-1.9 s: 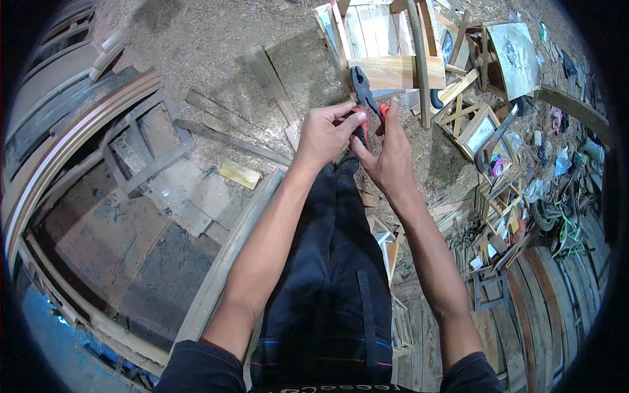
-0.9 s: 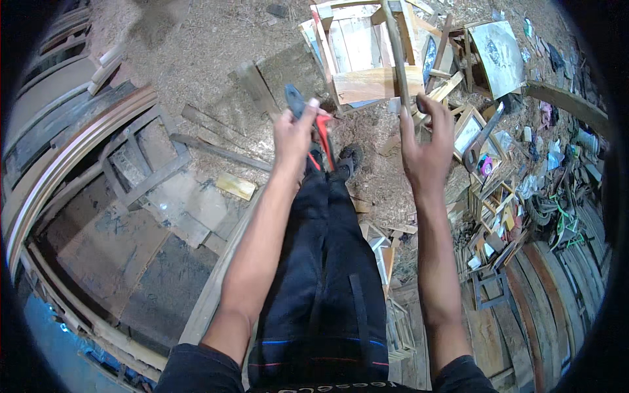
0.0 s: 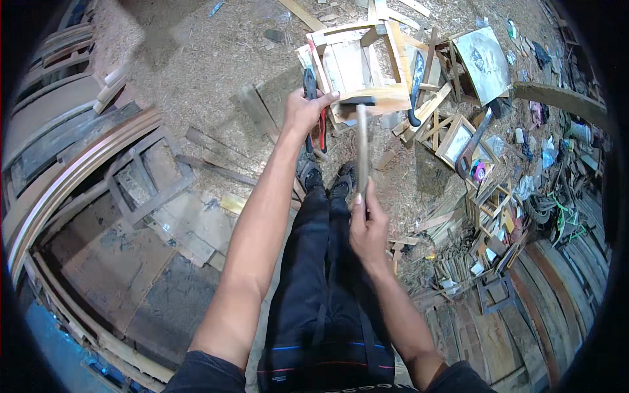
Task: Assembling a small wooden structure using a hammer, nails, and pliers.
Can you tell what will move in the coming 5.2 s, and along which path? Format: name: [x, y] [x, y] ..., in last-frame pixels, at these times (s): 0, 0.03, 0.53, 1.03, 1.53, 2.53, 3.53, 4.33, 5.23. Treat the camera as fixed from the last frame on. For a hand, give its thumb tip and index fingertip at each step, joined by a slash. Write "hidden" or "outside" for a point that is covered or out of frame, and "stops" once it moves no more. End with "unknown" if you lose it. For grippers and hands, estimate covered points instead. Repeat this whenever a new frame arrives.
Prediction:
red and black pliers: [316, 106] [315, 107] [314, 109] [313, 109] [316, 110] [317, 149] [344, 141] [345, 140] [345, 146]
wooden-handled hammer: [362, 152] [359, 155] [367, 155] [370, 157] [392, 152] [377, 111] [384, 80] stops
left hand: [336, 96]/[324, 100] [336, 96]/[324, 100] [337, 94]/[324, 101] [336, 94]/[322, 101] [338, 95]/[324, 101] [301, 123]/[321, 132] [336, 138]/[334, 132] [326, 109]/[319, 114] [349, 89]/[346, 100]
right hand: [364, 197]/[374, 176] [361, 200]/[372, 178] [361, 200]/[364, 185] [379, 195]/[370, 182] [392, 189]/[380, 182] [375, 149]/[387, 131] [356, 151]/[357, 151] [333, 164]/[331, 160] [330, 164]/[332, 164]

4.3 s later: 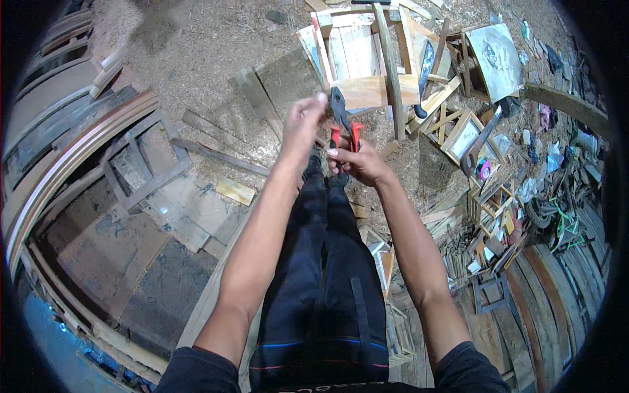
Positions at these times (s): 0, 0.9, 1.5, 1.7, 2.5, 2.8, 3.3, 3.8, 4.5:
red and black pliers: [344, 128] [344, 135] [351, 131] [353, 131] [349, 136] [361, 158] [426, 153] [468, 140] [464, 133]
left hand: [324, 95]/[317, 100] [350, 73]/[348, 85] [355, 83]/[346, 88] [356, 83]/[348, 88] [357, 86]/[348, 91] [342, 74]/[338, 75] [413, 120]/[416, 119] [460, 123]/[460, 134] [458, 107]/[454, 112]
right hand: [330, 153]/[328, 149] [327, 153]/[329, 153] [341, 151]/[374, 121] [339, 152]/[371, 125] [346, 164]/[334, 154] [346, 179]/[340, 148] [409, 176]/[418, 140] [465, 137]/[473, 137] [471, 136]/[478, 132]

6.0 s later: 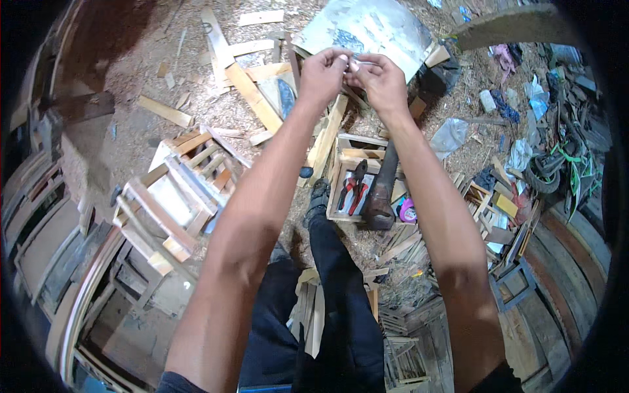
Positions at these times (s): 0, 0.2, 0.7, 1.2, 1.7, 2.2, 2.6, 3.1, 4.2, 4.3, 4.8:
wooden-handled hammer: [152, 241] [152, 241] [152, 241] [152, 241] [152, 241] [152, 241] [152, 241] [162, 267] [186, 292] [190, 290] [190, 288]
small wooden frame structure: [163, 216] [163, 216] [163, 216] [163, 216] [163, 216] [153, 228] [147, 240] [140, 259] stops
small metal nail: [364, 63] [343, 83] [188, 235] hidden hidden hidden hidden [166, 252] stops
left hand: [347, 59]/[352, 56] [314, 83]/[320, 81] [190, 242]/[190, 236] [168, 260]/[169, 255] [167, 252]/[167, 245] [163, 252]/[165, 246] [162, 254]/[162, 249] [167, 253]/[164, 249] stops
right hand: [355, 64]/[354, 60] [325, 84]/[333, 76] [186, 234]/[191, 218] [178, 235]/[178, 215] [180, 233]/[179, 213] [175, 236]/[176, 216] [174, 237]/[175, 217] [201, 287]/[195, 272] [220, 311]/[213, 296] [224, 307]/[218, 292] [224, 306]/[220, 292]

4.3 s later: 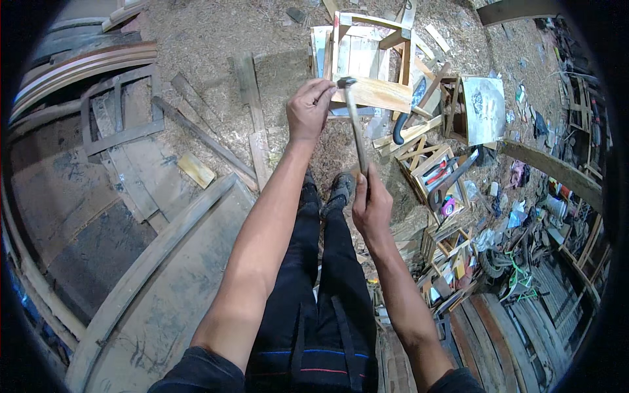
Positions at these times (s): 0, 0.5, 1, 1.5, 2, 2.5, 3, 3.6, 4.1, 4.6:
wooden-handled hammer: [358, 136] [361, 135] [359, 130] [364, 133] [358, 133] [360, 132] [378, 139] [369, 137] [387, 135] [378, 134]
left hand: [332, 91]/[330, 82] [337, 91]/[332, 83] [334, 90]/[332, 85] [338, 93]/[332, 79] [345, 103]/[335, 77] [344, 104]/[333, 74] [346, 104]/[334, 74] [346, 104]/[334, 73] [349, 99]/[328, 77] [347, 85]/[336, 86]
right hand: [362, 179]/[369, 161] [364, 179]/[369, 163] [364, 178]/[373, 158] [365, 179]/[373, 163] [363, 180]/[369, 163] [366, 175]/[373, 159] [369, 177]/[375, 160] [368, 175]/[374, 156] [380, 178]/[381, 164] [376, 175]/[377, 163]

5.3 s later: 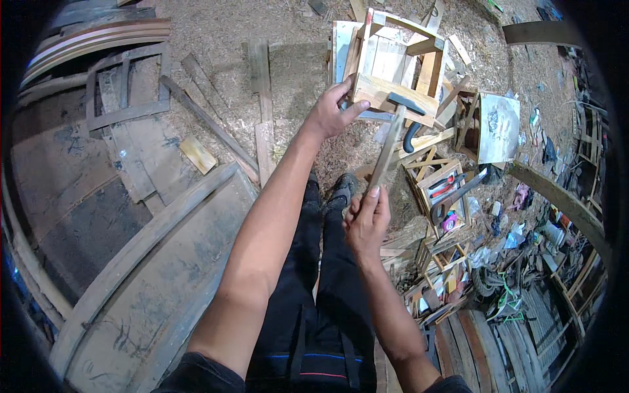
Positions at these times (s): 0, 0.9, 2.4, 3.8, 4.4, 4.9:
wooden-handled hammer: [386, 152] [354, 150] [388, 142] [383, 130] [363, 129] [367, 134]
left hand: [368, 105]/[360, 81] [373, 108]/[360, 73] [380, 96]/[367, 55] [378, 90]/[373, 50] stops
right hand: [372, 187]/[360, 184] [349, 195]/[340, 190] [365, 183]/[391, 154] [387, 181]/[397, 154] [371, 188]/[373, 160] [371, 186]/[377, 160]

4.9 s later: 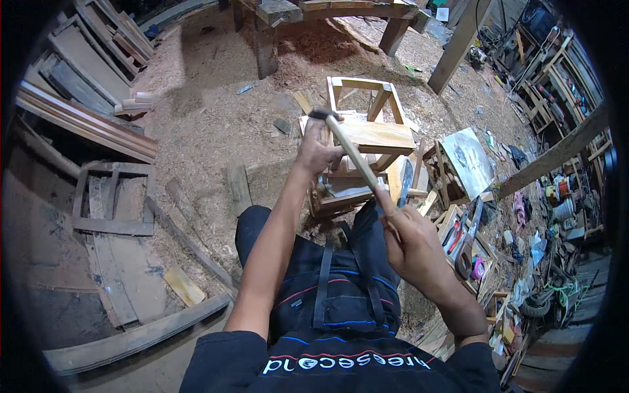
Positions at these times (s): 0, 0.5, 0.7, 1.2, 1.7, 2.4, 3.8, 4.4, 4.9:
wooden-handled hammer: [360, 164] [384, 140] [373, 158] [394, 124] [393, 145] [379, 145] [377, 155] [392, 129] [395, 134]
left hand: [356, 150]/[340, 120] [351, 149]/[339, 120] [351, 150]/[338, 121] [353, 150]/[338, 120] [353, 157]/[327, 109] [356, 148]/[346, 123] stops
right hand: [387, 228]/[380, 183] [409, 205]/[408, 164] [404, 209]/[398, 167] [410, 203]/[408, 160] [417, 203]/[415, 167] [410, 205]/[404, 167] [422, 202]/[412, 165] [423, 200]/[419, 164] [428, 196]/[424, 160]

